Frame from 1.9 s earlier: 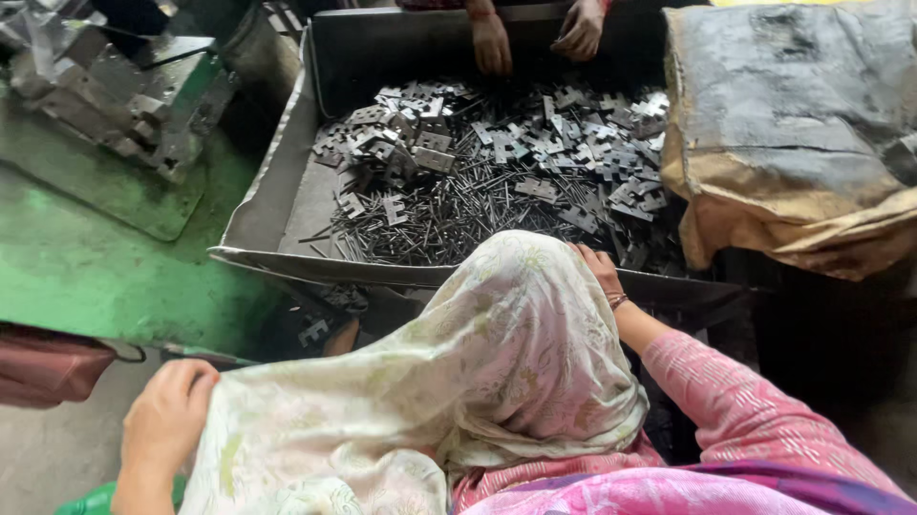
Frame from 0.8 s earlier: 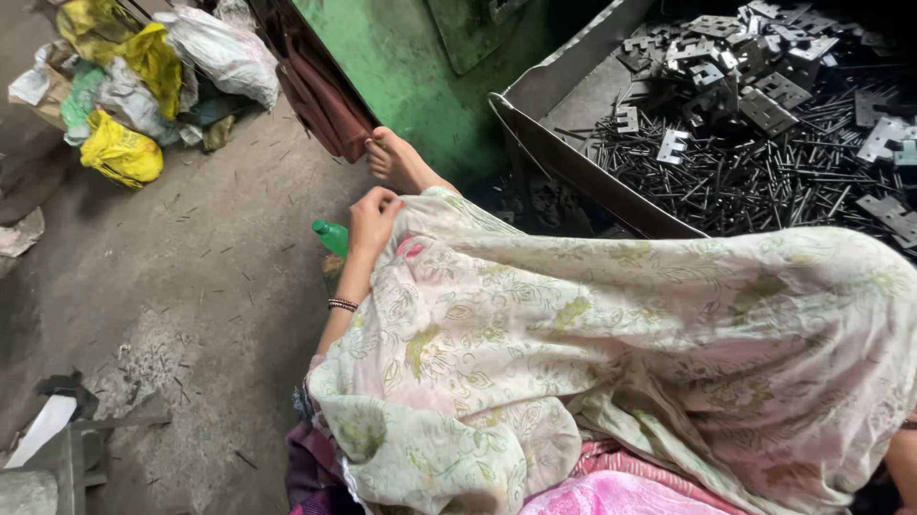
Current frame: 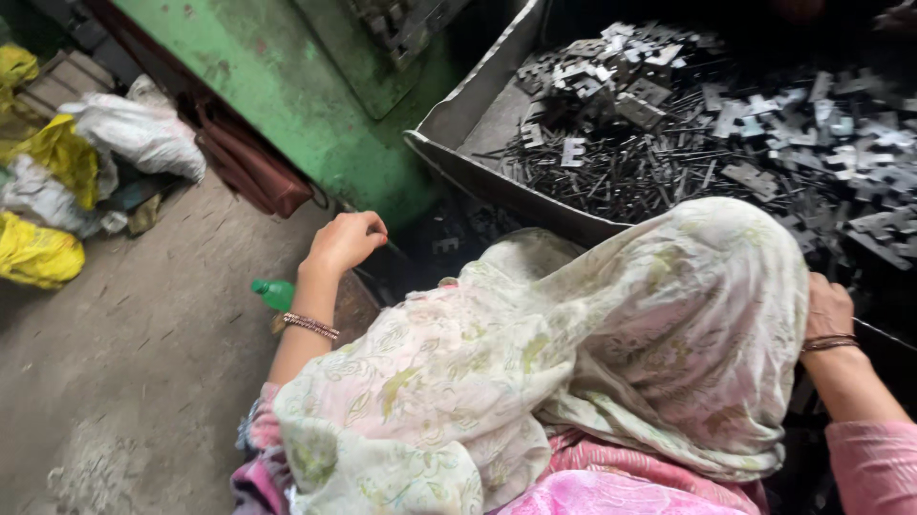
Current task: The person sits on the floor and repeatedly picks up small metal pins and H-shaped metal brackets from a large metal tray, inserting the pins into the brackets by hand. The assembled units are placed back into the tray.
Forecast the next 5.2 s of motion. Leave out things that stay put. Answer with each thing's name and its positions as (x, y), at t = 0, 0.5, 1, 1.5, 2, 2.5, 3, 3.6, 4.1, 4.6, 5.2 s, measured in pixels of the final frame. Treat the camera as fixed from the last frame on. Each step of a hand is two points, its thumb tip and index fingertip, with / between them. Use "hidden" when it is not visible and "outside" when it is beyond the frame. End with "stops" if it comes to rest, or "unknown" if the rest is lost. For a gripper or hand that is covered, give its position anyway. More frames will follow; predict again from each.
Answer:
pale floral cloth: (545, 365) (545, 365) (545, 365) (545, 365) (545, 365) (660, 345) (656, 333) (611, 339) stops
left hand: (374, 247)/(374, 242) (445, 298)/(456, 286) (432, 244)/(449, 242) (551, 226)/(584, 187) (551, 226)/(587, 191) (547, 222)/(586, 178) (553, 212)/(594, 175) (522, 214)/(562, 188) (557, 190)/(571, 183) (574, 166)/(581, 167) (623, 192)/(625, 185)
right hand: (776, 291)/(786, 283) (737, 303)/(749, 293) (734, 294)/(747, 285) (742, 309)/(750, 294) (772, 300)/(770, 275) outside/(751, 502) outside/(775, 513) outside (854, 347)/(854, 331) (658, 219)/(663, 224) (625, 243)/(625, 235)

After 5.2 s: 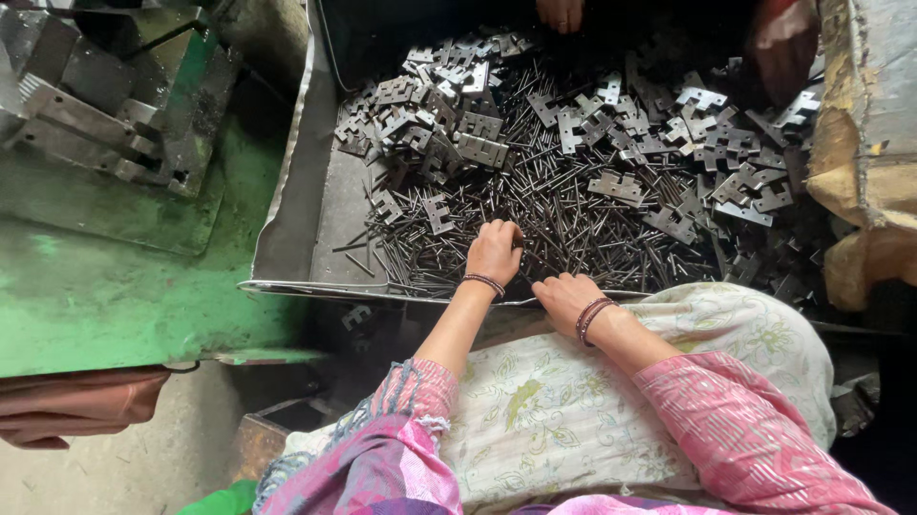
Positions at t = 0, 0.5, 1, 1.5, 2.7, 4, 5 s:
notched metal bracket: (438, 213) (446, 204) (445, 207) (442, 200) (490, 235) (514, 236) (507, 267)
notched metal bracket: (616, 187) (616, 187) (616, 187) (616, 187) hidden hidden (496, 248)
left hand: (517, 246)/(515, 239) (448, 195)/(445, 192) (455, 221)/(429, 207) (454, 209)/(446, 200) (509, 234)/(500, 224) (511, 239)/(513, 218) (477, 224)/(510, 222)
right hand: (553, 307)/(547, 297) (552, 305)/(548, 301) (550, 311)/(542, 304) (542, 316)/(541, 304) (603, 198)/(601, 192) (588, 194)/(599, 195) (522, 262)/(495, 243)

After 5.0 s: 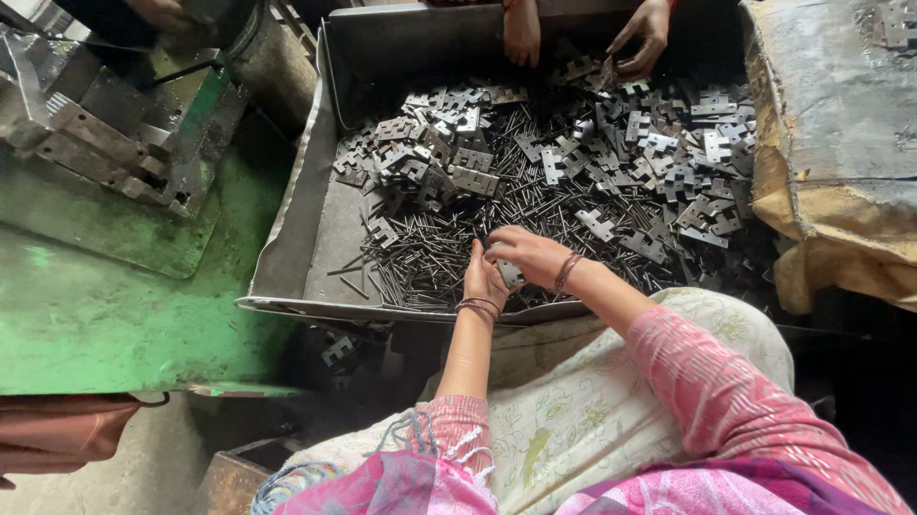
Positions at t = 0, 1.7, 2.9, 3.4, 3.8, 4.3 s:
notched metal bracket: (381, 232) (379, 212) hidden (514, 222) (501, 254) (502, 252)
notched metal bracket: (596, 225) (596, 225) (596, 225) (596, 225) (588, 201) (595, 210)
left hand: (475, 242)/(504, 242) (392, 229)/(398, 223) (532, 250)/(535, 249) (518, 231)/(519, 225) (499, 244)/(496, 235) (503, 242)/(499, 227)

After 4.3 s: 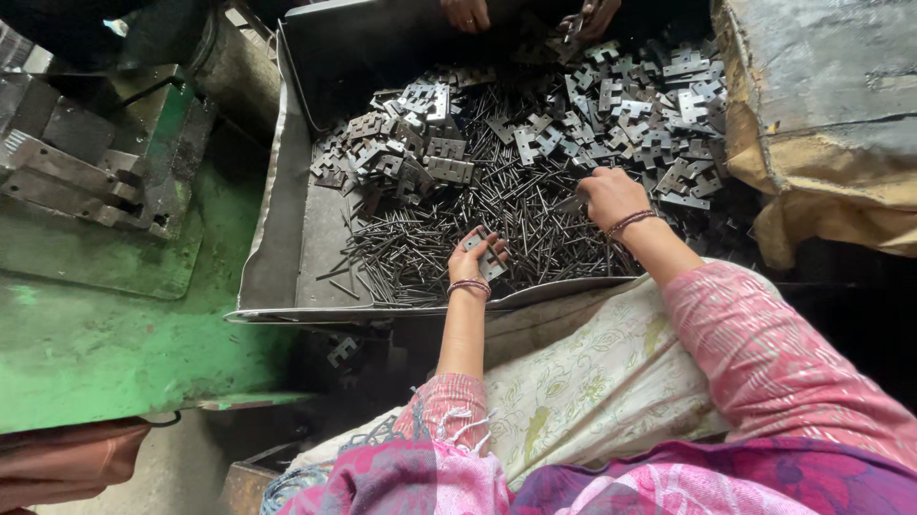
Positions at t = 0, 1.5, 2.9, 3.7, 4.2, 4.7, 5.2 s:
notched metal bracket: (484, 255) (488, 244) hidden (854, 100) stops
notched metal bracket: (573, 202) (499, 247) hidden hidden (873, 102) stops
notched metal bracket: (450, 170) (450, 170) (450, 170) (450, 170) (453, 173) (460, 212) (450, 213)
left hand: (484, 243)/(479, 228) (484, 233)/(488, 218) (439, 215)/(440, 208) (409, 191)/(409, 181) (436, 180)/(445, 156) (440, 218)/(443, 208) (426, 190)/(432, 183)
right hand: (590, 201)/(582, 199) (495, 265)/(503, 231) (757, 137)/(753, 113) (591, 286)/(588, 279) (587, 294)/(578, 283) (584, 287)/(578, 283) (582, 289)/(579, 284)

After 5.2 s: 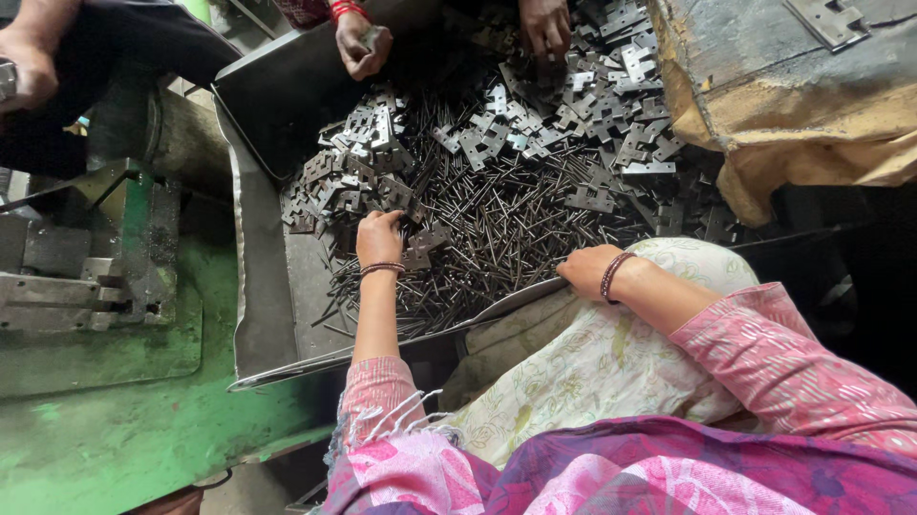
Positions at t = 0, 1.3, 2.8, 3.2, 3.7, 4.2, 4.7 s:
notched metal bracket: (426, 240) (424, 243) hidden (458, 228) (452, 245) (459, 253) (463, 258)
left hand: (397, 223)/(401, 213) (424, 251)/(423, 237) (482, 259)/(482, 258) (466, 222)/(477, 223) (466, 249)/(462, 249) (463, 242)/(463, 237) (473, 246)/(471, 241)
right hand: (578, 285)/(575, 279) (578, 287)/(575, 279) (580, 282)/(576, 276) (573, 282)/(574, 265) (599, 188)/(599, 186) stops

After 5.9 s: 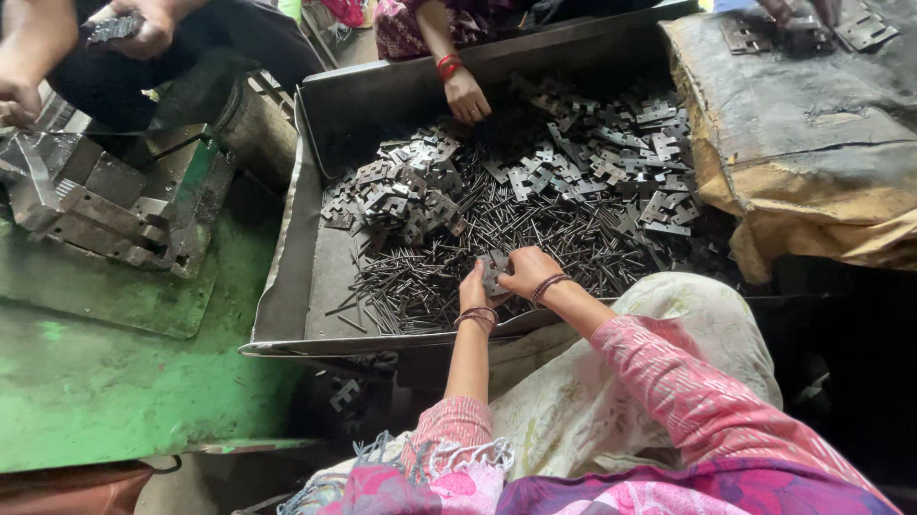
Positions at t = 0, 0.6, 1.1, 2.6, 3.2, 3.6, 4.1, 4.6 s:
right hand: (502, 275)/(516, 269) (523, 249)/(515, 241) (501, 271)/(499, 264) (505, 264)/(480, 257) (510, 271)/(508, 250) (510, 265)/(515, 249) stops

